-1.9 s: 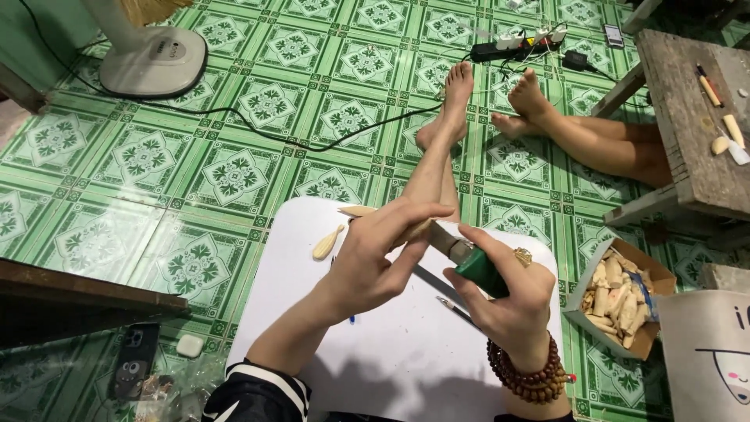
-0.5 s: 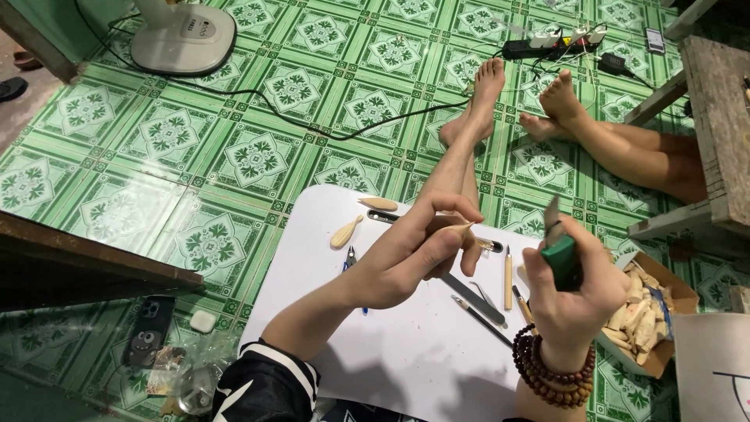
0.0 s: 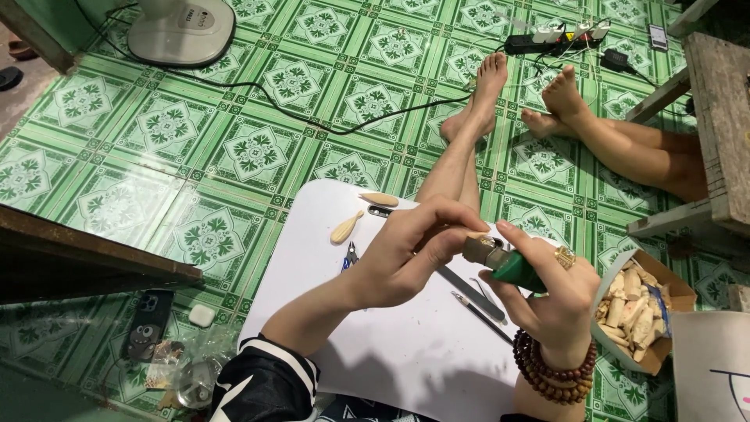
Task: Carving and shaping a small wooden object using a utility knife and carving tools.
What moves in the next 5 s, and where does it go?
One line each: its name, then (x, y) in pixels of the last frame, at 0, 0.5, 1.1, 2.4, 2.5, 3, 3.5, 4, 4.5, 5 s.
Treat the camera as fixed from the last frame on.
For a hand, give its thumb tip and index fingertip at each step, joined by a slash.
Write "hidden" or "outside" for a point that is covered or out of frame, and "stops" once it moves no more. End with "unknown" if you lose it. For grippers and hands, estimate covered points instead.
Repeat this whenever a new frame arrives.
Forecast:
green-handled utility knife: (509, 265) (510, 262) (506, 270) (513, 271) (514, 272) (523, 259) (511, 241) (509, 209) (502, 202) (524, 222)
small tapered wooden piece: (459, 238) (442, 244) hidden hidden hidden (474, 246) (463, 248) (451, 250) (447, 249) (449, 244)
left hand: (461, 235)/(480, 229) (477, 261)/(471, 232) (460, 264)/(501, 222) (487, 269)/(510, 232) (487, 269)/(510, 235) (481, 253)/(488, 227) (489, 262)/(494, 252) (487, 263)/(491, 257) (484, 264)/(489, 257) (480, 261)/(485, 256)
right hand: (482, 273)/(506, 230) (490, 274)/(515, 224) (488, 284)/(515, 234) (497, 286)/(525, 233) (497, 284)/(525, 234) (501, 258)/(544, 225) (495, 250)/(512, 213) (493, 224)/(507, 197) (495, 208)/(512, 185) (506, 232)/(513, 198)

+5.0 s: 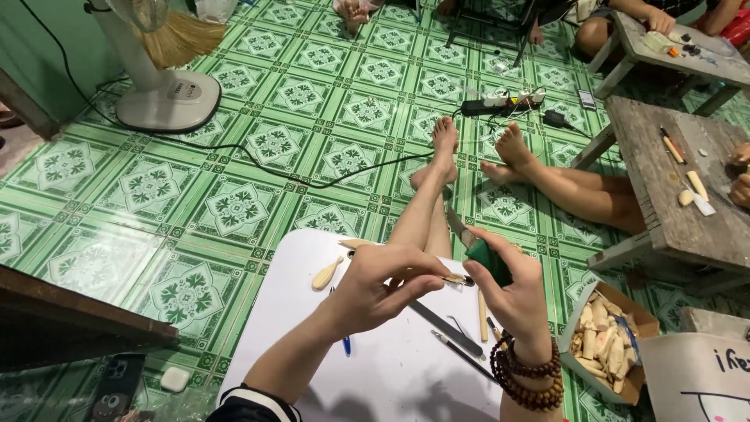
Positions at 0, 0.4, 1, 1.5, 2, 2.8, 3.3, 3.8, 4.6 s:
green-handled utility knife: (478, 251) (502, 257) (493, 258) (486, 237) (494, 275) (461, 276) (456, 280) (458, 280) (483, 274)
small tapered wooden piece: (414, 270) (415, 267) (394, 258) (400, 255) (405, 252) (398, 253) hidden hidden hidden
left hand: (441, 282)/(445, 277) (438, 277)/(445, 258) (420, 258)/(421, 247) (415, 257)/(424, 260) (415, 258)/(432, 239) (427, 257)/(447, 233) (434, 275)/(450, 239) (433, 272)/(445, 248) (423, 258)/(441, 233)
right hand: (465, 260)/(467, 231) (505, 273)/(477, 247) (487, 275)/(483, 221) (468, 241)/(474, 226) (470, 282)/(491, 236) (449, 292)/(454, 248) (441, 296)/(450, 254) (441, 289)/(462, 252) (464, 282)/(481, 245)

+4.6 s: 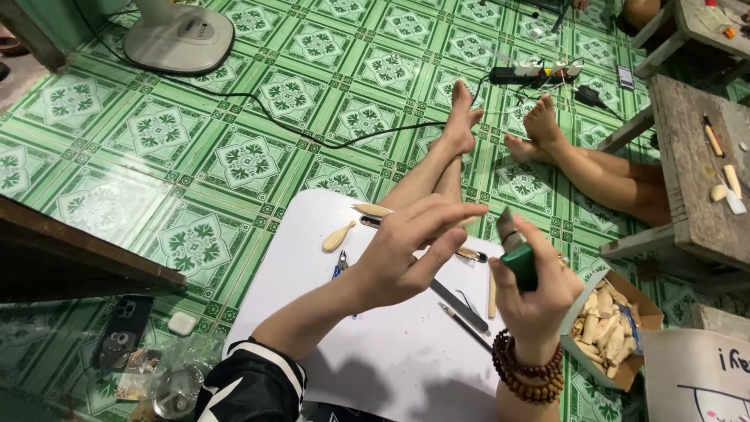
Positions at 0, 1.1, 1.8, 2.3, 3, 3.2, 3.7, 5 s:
green-handled utility knife: (517, 256) (502, 267) (562, 265) (491, 271) (495, 265) (494, 262) (520, 272) (522, 261)
left hand: (461, 233)/(484, 208) (469, 245)/(485, 213) (470, 243)/(484, 223) (461, 256)/(485, 225) (477, 260)/(472, 236) (477, 258)/(468, 237) (466, 254)/(471, 250) (461, 243)/(468, 243)
right hand: (495, 263)/(517, 225) (481, 279)/(500, 239) (541, 263)/(565, 232) (474, 283)/(496, 240) (477, 273)/(503, 230) (479, 274)/(505, 229) (499, 280)/(522, 240) (498, 269)/(519, 230)

